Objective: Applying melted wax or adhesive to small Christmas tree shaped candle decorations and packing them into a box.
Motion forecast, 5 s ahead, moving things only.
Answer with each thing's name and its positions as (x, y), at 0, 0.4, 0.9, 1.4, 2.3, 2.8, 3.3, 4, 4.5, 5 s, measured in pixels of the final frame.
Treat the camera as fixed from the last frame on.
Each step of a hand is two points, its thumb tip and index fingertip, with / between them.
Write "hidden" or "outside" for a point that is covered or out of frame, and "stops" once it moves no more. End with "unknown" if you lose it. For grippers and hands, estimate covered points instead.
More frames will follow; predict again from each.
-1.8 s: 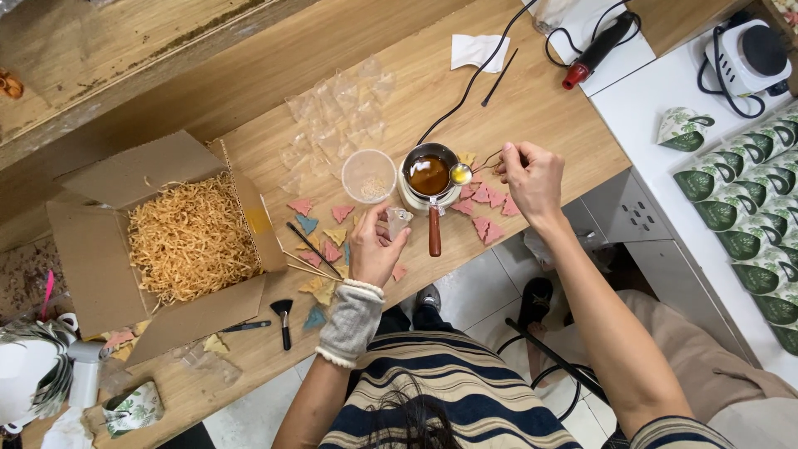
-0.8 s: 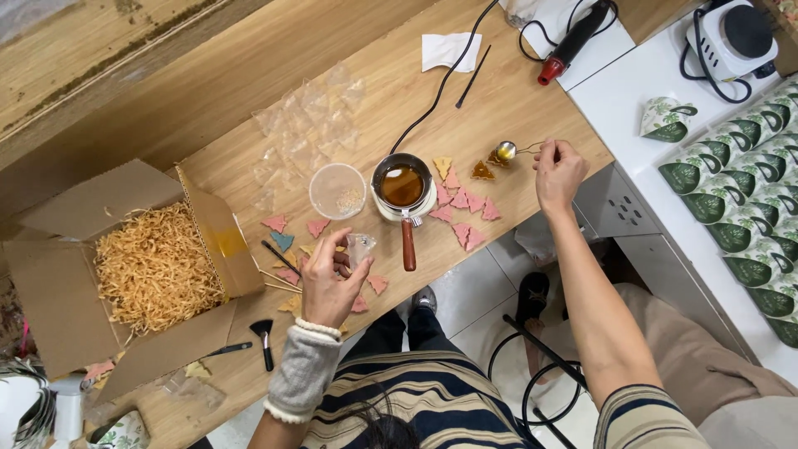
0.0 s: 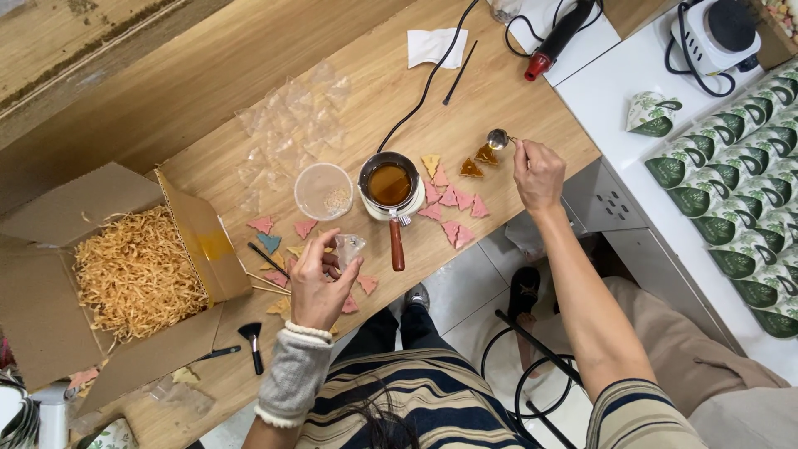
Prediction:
small metal ladle: (499, 138) (499, 144) (449, 153) (392, 202) (387, 204) (395, 196) (398, 174) (389, 163) (382, 198) (393, 190)
clear tree-shaped mold: (349, 248) (350, 246) (359, 234) (358, 226) (347, 215) (363, 200) (397, 184) (388, 182) (353, 195) (361, 190)
left hand: (359, 261)/(338, 232) (361, 259)/(340, 231) (370, 244)/(351, 211) (360, 238)/(346, 221) (345, 227)/(334, 210) (356, 215)/(349, 200) (394, 197)/(385, 187) (383, 195)/(375, 185) (351, 207)/(341, 195) (355, 204)/(345, 193)
right hand: (518, 141)/(521, 147) (513, 151)/(518, 158) (524, 133)/(509, 145) (413, 180)/(417, 182) (435, 174)/(431, 185) (445, 166)/(440, 179) (456, 148)/(450, 160) (453, 167)/(449, 168) (412, 181)/(415, 186) (449, 162)/(442, 173)

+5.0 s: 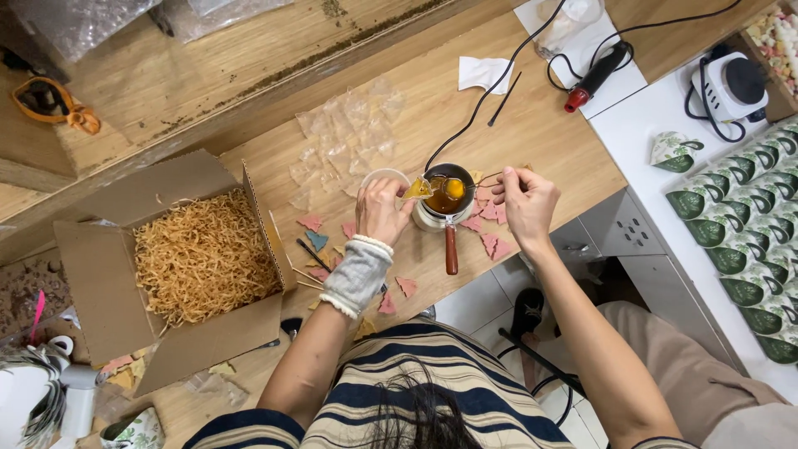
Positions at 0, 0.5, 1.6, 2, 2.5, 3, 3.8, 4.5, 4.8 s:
small metal ladle: (455, 188) (457, 167) (452, 189) (455, 189) (461, 164) (470, 155) (446, 196) stops
clear tree-shaped mold: (419, 188) (448, 181) (418, 189) (421, 187) (450, 179) (446, 178) (436, 185) (486, 199) (546, 191)
left hand: (413, 201)/(404, 190) (442, 192)/(434, 184) (414, 203)/(405, 192) (417, 199)/(408, 189) (444, 190)/(436, 182) (438, 190)/(430, 181) (427, 197)/(423, 183) (473, 207)/(472, 192) (488, 212)/(483, 191)
right hand: (508, 167)/(499, 177) (503, 159)/(497, 167) (476, 182)/(478, 189) (502, 173)/(493, 180) (516, 153)/(506, 161) (542, 149)/(526, 158) (470, 200)/(484, 156) (486, 222)/(495, 188) (539, 212)/(551, 185)

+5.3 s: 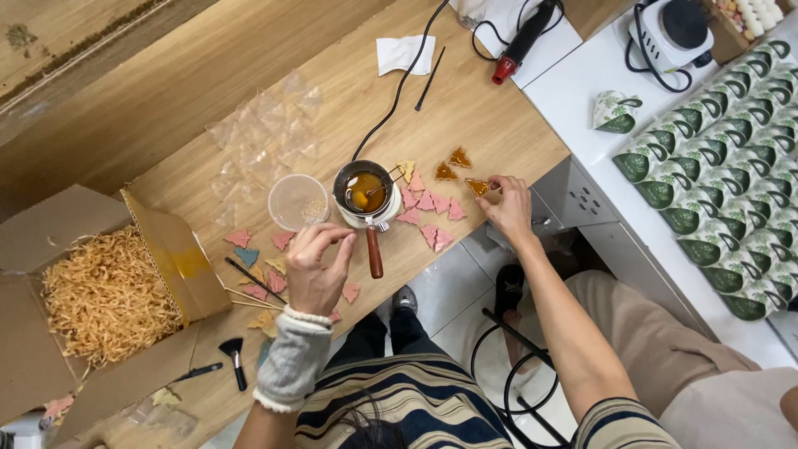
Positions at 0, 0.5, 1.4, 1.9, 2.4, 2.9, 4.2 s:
clear tree-shaped mold: (479, 187) (471, 177) (461, 177) (463, 184) stops
left hand: (351, 238)/(347, 234) (323, 272)/(320, 269) (317, 278)/(314, 275) (314, 278)/(310, 275) (280, 305)/(274, 312) (151, 394)/(152, 387) (178, 359)/(218, 340)
right hand: (477, 201)/(489, 181) (468, 190)/(480, 169) (472, 171)/(463, 161) (486, 161)/(482, 153) (454, 181)/(461, 185) (291, 282)/(294, 279) (210, 410)/(173, 394)

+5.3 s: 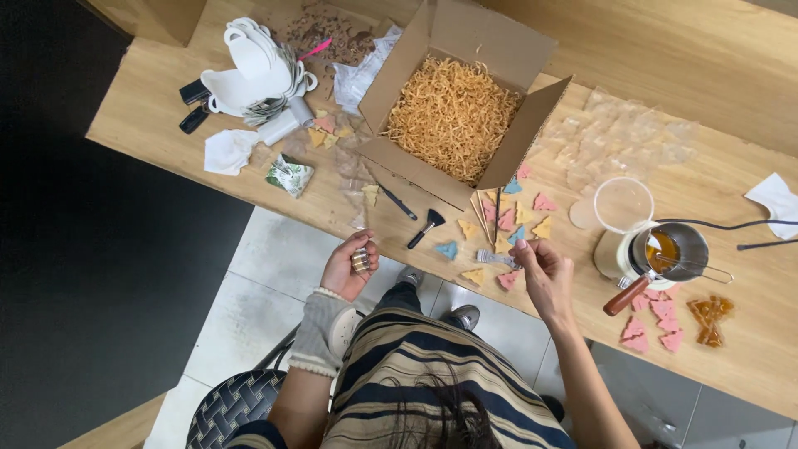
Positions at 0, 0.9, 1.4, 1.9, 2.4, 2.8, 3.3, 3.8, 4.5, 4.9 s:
cardboard box of shredded paper: (451, 120) (451, 120) (451, 120) (480, 63) (500, 88) stops
yellow wax tree: (360, 259) (427, 209) (419, 226) (445, 140) (456, 197) (478, 217) (555, 226) (554, 228) (557, 222) (567, 219)
wooden skewer: (496, 218) (496, 218) (505, 211) (531, 212) (515, 224) (524, 240) (678, 291) (656, 282) (676, 276) (668, 283)
left hand: (363, 240)/(369, 234) (428, 209)/(436, 191) (424, 204)/(437, 210) (456, 115)/(462, 127) (467, 173)/(471, 186) (475, 196)/(496, 203) (560, 197)/(585, 207) (561, 192)/(588, 202) (563, 188)/(592, 195) (572, 186)/(603, 193)
right hand: (521, 243)/(514, 254) (505, 235)/(507, 233) (506, 233)/(505, 233) (534, 249)/(538, 249) (485, 252)/(488, 256) (531, 279)/(535, 288) (606, 238)/(600, 230) (591, 225)/(594, 218) (597, 222)/(601, 214) (610, 222)/(612, 214)

